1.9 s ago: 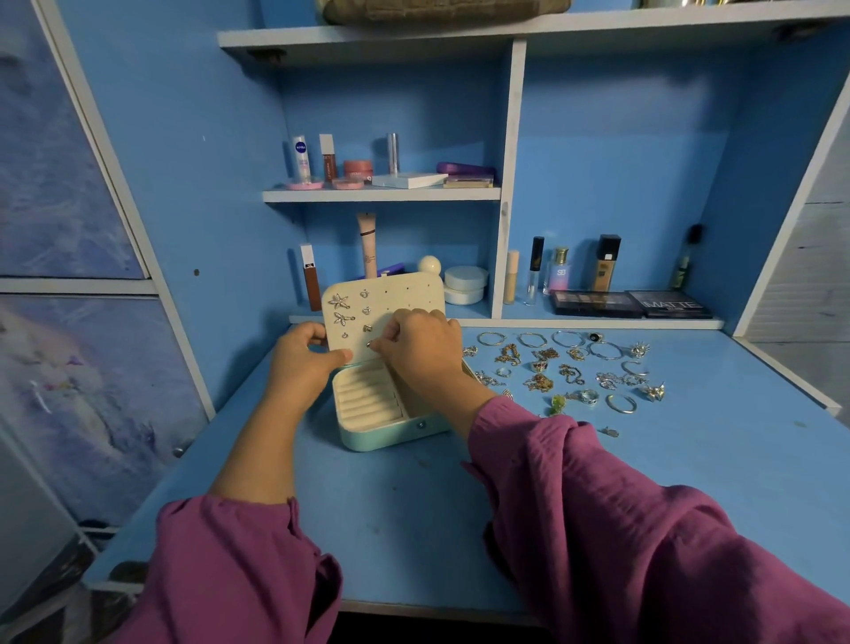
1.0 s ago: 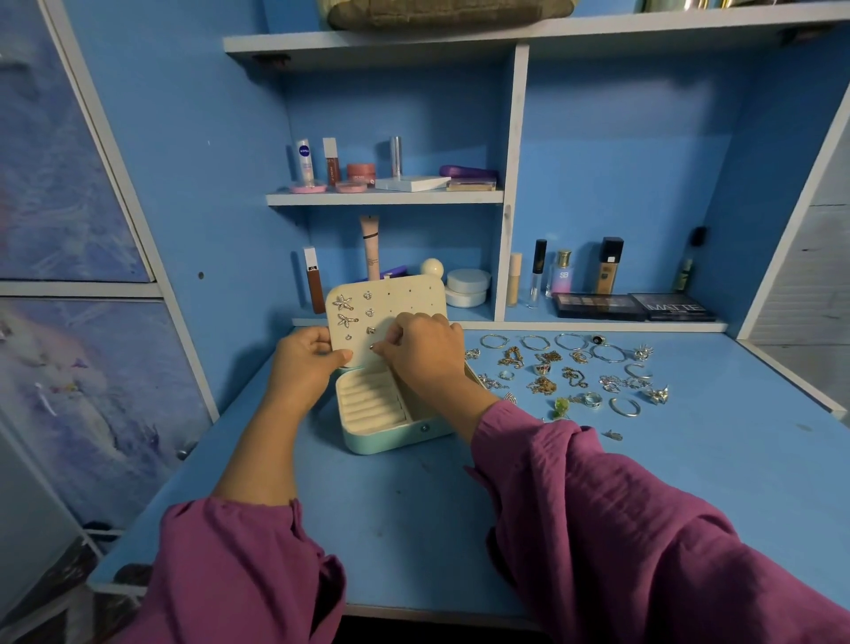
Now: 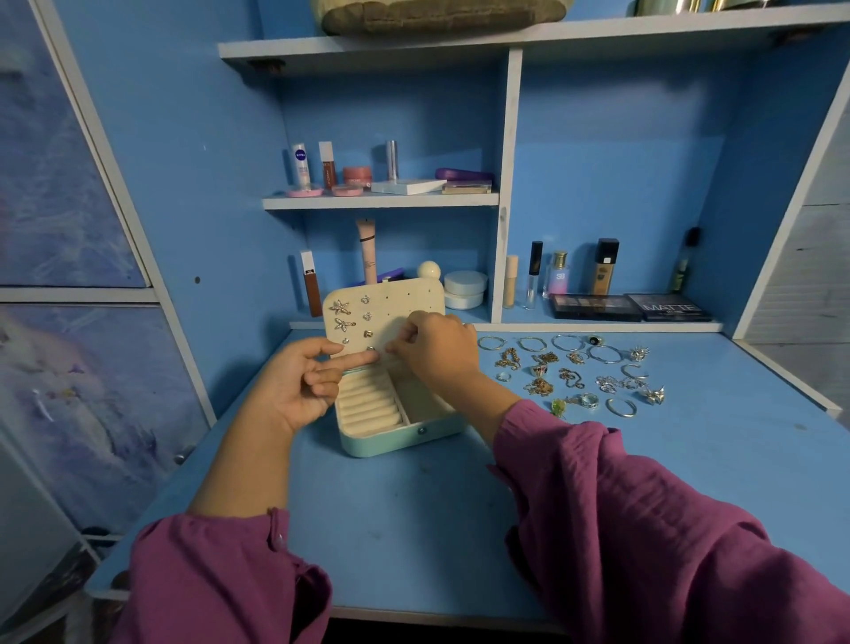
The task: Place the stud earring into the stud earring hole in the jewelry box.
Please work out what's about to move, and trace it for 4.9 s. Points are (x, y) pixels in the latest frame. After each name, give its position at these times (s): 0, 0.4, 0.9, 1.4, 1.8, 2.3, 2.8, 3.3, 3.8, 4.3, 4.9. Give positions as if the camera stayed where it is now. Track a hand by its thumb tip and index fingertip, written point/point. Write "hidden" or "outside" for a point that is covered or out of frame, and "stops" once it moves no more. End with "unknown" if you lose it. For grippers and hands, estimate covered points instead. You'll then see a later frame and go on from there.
mint green jewelry box: (390, 376) (404, 386) (406, 392) (405, 391) stops
left hand: (340, 353)/(360, 341) (329, 350)/(361, 348) (360, 360)/(358, 357) (350, 371)/(352, 363) (352, 374)/(352, 361) stops
right hand: (388, 337)/(404, 340) (468, 365)/(479, 364) (523, 411)/(519, 409) (514, 415)/(515, 417) (506, 379)/(504, 386) (420, 330)/(420, 336) (377, 354)/(370, 346) (376, 352)/(371, 347) (376, 358)/(381, 354) (378, 350)/(382, 354) (380, 350)/(381, 352)

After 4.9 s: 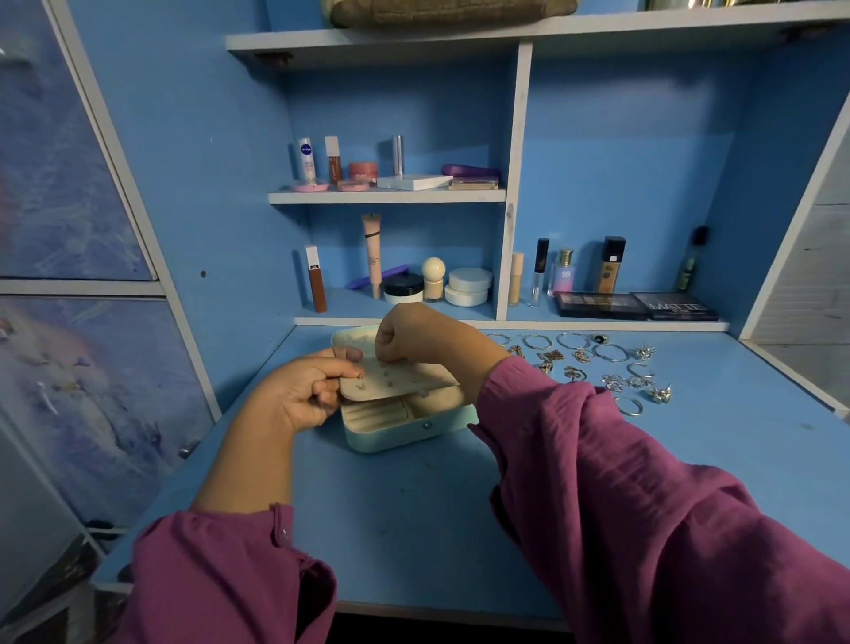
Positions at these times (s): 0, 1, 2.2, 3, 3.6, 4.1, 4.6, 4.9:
mint green jewelry box: (404, 389) (405, 369) stops
silver butterfly stud earring: hidden hidden hidden hidden (493, 355) (482, 352) (420, 307) (400, 302)
left hand: (358, 375)/(359, 359) (328, 311)/(358, 325) (333, 323)/(345, 328) (332, 323)/(344, 328) (332, 321)/(344, 322) (343, 334)/(346, 327) stops
right hand: (386, 346)/(386, 348) (489, 392)/(488, 392) (488, 393)/(473, 387) (495, 395)/(496, 391) (495, 352)/(492, 356) (485, 354)/(485, 350) (419, 318)/(422, 310) (389, 304)/(393, 302)

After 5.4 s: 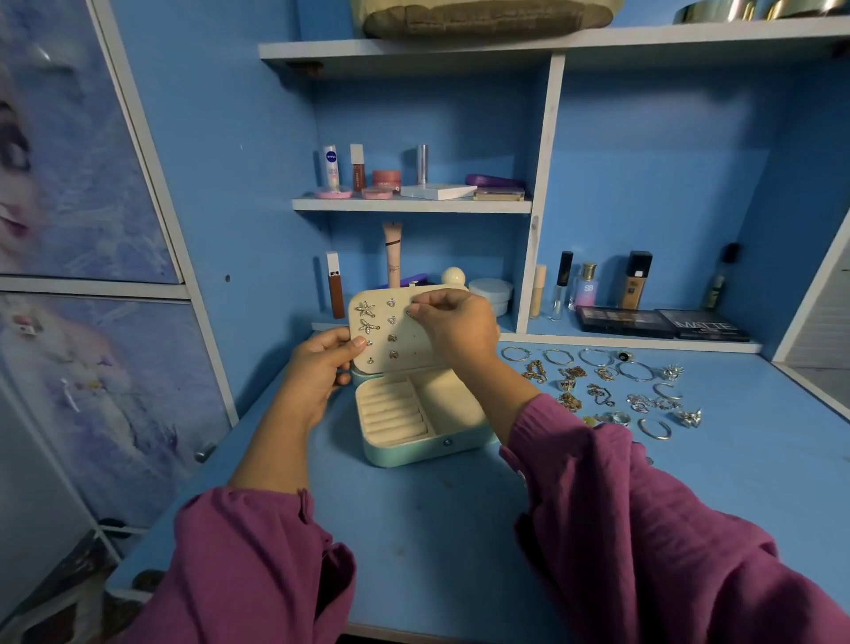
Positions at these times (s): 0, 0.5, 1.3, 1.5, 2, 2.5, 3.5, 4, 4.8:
mint green jewelry box: (422, 380) (425, 379) (438, 400) (438, 403) (439, 398) (439, 401) (443, 404) stops
left hand: (362, 342)/(369, 334) (366, 340)/(368, 332) (416, 323)/(425, 310) (419, 326)/(422, 311) (430, 362)/(431, 352) (431, 385)/(431, 371) (429, 404)/(433, 386) (429, 400)/(415, 378) (425, 404)/(413, 381)
right hand: (404, 301)/(411, 304) (412, 301)/(424, 279) (422, 327)/(442, 319) (428, 332)/(444, 324) (451, 365)/(451, 354) (494, 398)/(501, 401) (528, 401)/(533, 405) (440, 365)/(434, 376) (437, 378)/(428, 382)

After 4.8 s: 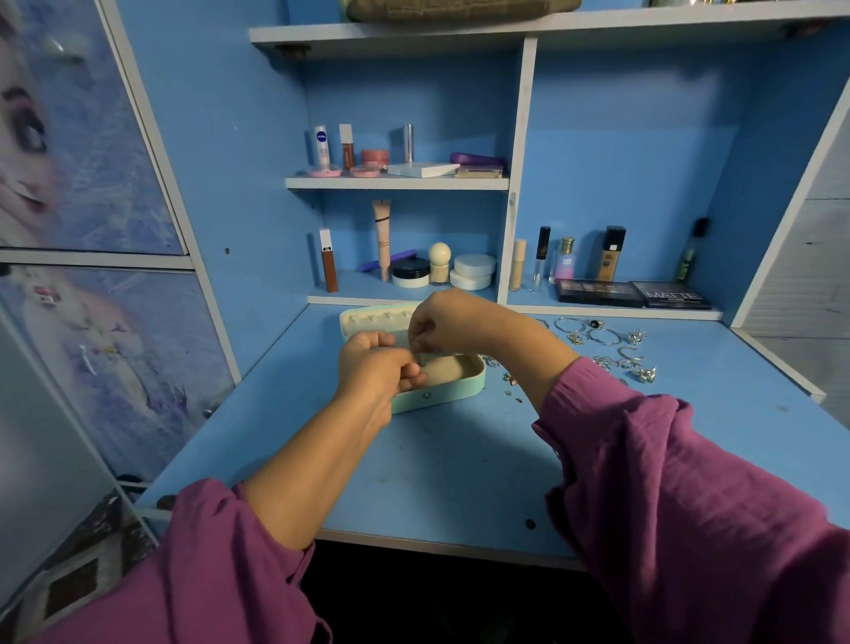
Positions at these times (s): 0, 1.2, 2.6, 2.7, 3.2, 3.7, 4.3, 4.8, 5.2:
mint green jewelry box: (424, 364) (420, 358) (407, 339) (407, 340) (408, 339) (408, 340) (394, 345) (402, 347) (404, 347)
silver butterfly stud earring: hidden hidden (509, 374) (503, 359) (501, 351) (494, 345) (490, 334) (480, 329) (433, 292)
left hand: (407, 362)/(396, 342) (413, 341)/(399, 328) (344, 310)/(346, 304) (343, 311)/(345, 305) (345, 310)/(346, 304) (350, 308)/(353, 304) (341, 308)/(346, 301) (348, 310)/(351, 305) (348, 311)/(352, 306)
right hand: (418, 339)/(410, 344) (451, 311)/(444, 317) (507, 370)/(510, 371) (506, 359)/(508, 360) (505, 345)/(503, 344) (496, 343)/(494, 344) (492, 330)/(488, 335) (483, 326)/(481, 327) (437, 285)/(435, 284)

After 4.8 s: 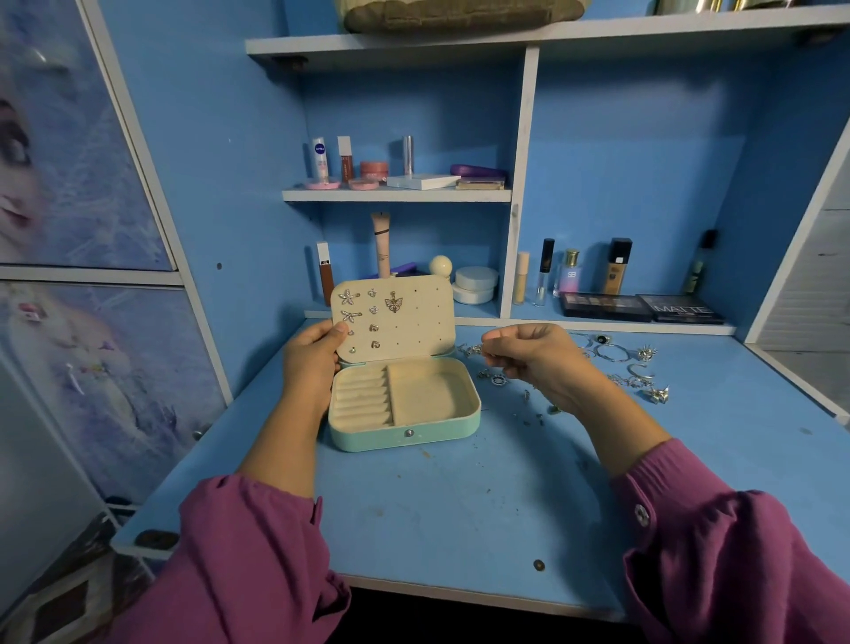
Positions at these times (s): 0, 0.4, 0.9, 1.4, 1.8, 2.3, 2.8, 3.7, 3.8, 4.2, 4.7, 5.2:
silver butterfly stud earring: (482, 347) (433, 307) (417, 301) (418, 302) (418, 306) (422, 310) (425, 318) hidden hidden hidden hidden hidden
left hand: (344, 327)/(348, 321) (345, 327)/(349, 322) (345, 328)/(349, 322) (345, 329)/(349, 323) (345, 330)/(350, 323) (343, 334)/(345, 330) (324, 334)/(337, 334) (346, 344)/(349, 342) (349, 350)/(347, 338) (354, 348)/(358, 336) (491, 372)/(491, 378) (506, 418)/(514, 422)
right hand: (485, 344)/(484, 345) (437, 300)/(435, 300) (417, 290)/(424, 287) (424, 285)/(422, 270) (422, 295)/(426, 279) (440, 274)/(432, 282) (451, 280)/(439, 291) (448, 354)/(440, 342) (448, 354)/(441, 338) (457, 357)/(459, 337) (458, 363)/(462, 342) (456, 361)/(466, 339)

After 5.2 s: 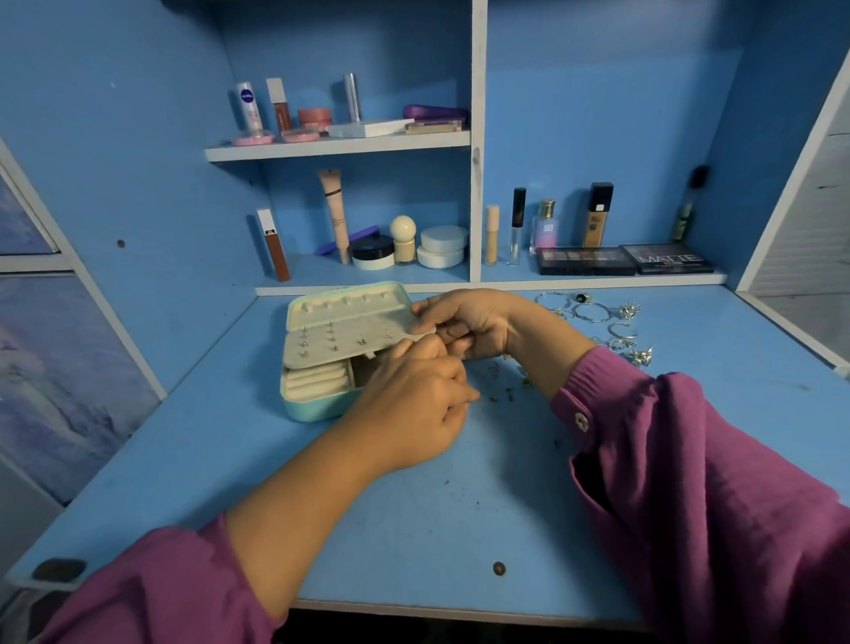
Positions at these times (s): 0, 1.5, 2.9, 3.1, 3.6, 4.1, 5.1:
mint green jewelry box: (353, 349) (355, 350) (376, 353) (377, 353) (368, 354) stops
left hand: (468, 397)/(479, 399) (476, 389)/(467, 390) (380, 317)/(391, 322) (383, 318)/(393, 322) (385, 317)/(391, 323) (390, 320)/(397, 327) (393, 327)/(396, 333)

